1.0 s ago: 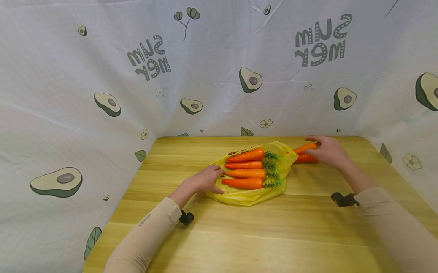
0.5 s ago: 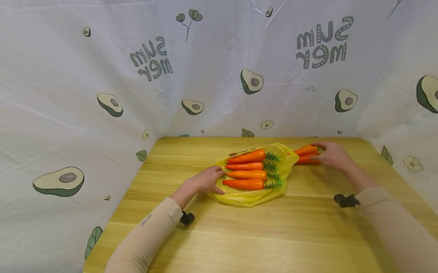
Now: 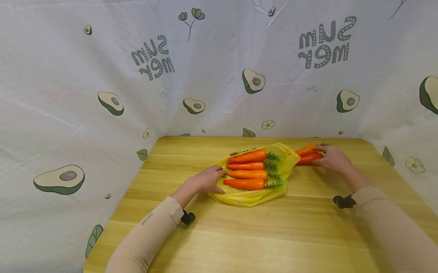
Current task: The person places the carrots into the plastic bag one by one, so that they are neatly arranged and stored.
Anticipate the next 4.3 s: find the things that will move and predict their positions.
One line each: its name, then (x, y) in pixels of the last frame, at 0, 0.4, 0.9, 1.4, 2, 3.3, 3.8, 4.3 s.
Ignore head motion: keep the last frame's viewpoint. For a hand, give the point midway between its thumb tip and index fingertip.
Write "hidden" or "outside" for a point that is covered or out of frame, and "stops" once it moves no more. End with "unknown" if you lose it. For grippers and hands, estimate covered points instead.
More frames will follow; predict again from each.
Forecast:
red-orange carrot: (310, 159) (310, 160) (312, 161) (315, 155) (319, 146) (284, 146) (267, 152) (253, 158)
right hand: (324, 156) (325, 159) (327, 161) (333, 157) (337, 149) (303, 150) (286, 155) (273, 159)

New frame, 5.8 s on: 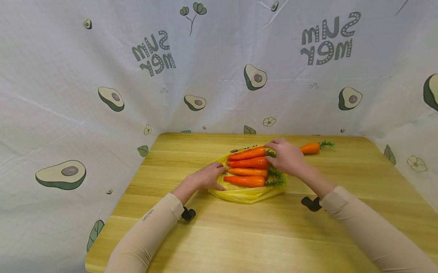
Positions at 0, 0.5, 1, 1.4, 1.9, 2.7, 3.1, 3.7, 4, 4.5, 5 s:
light orange carrot: (309, 149) (309, 149) (309, 149) (309, 149) (305, 148) (306, 152) (305, 150) (305, 143) (304, 140) (298, 139) (281, 146)
right hand: (274, 154) (297, 138) (306, 140) (309, 143) (314, 149) (321, 152) (322, 151) (324, 145) (322, 143) (314, 143) (298, 150)

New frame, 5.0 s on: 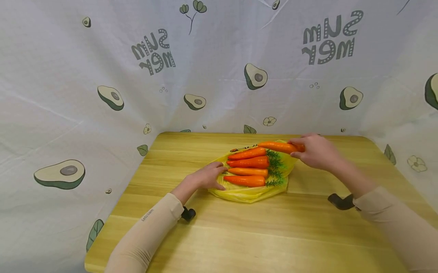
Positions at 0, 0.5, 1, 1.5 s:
light orange carrot: (282, 147) (265, 156) (253, 165) (247, 171)
right hand: (298, 150) (283, 160) (271, 168) (266, 173)

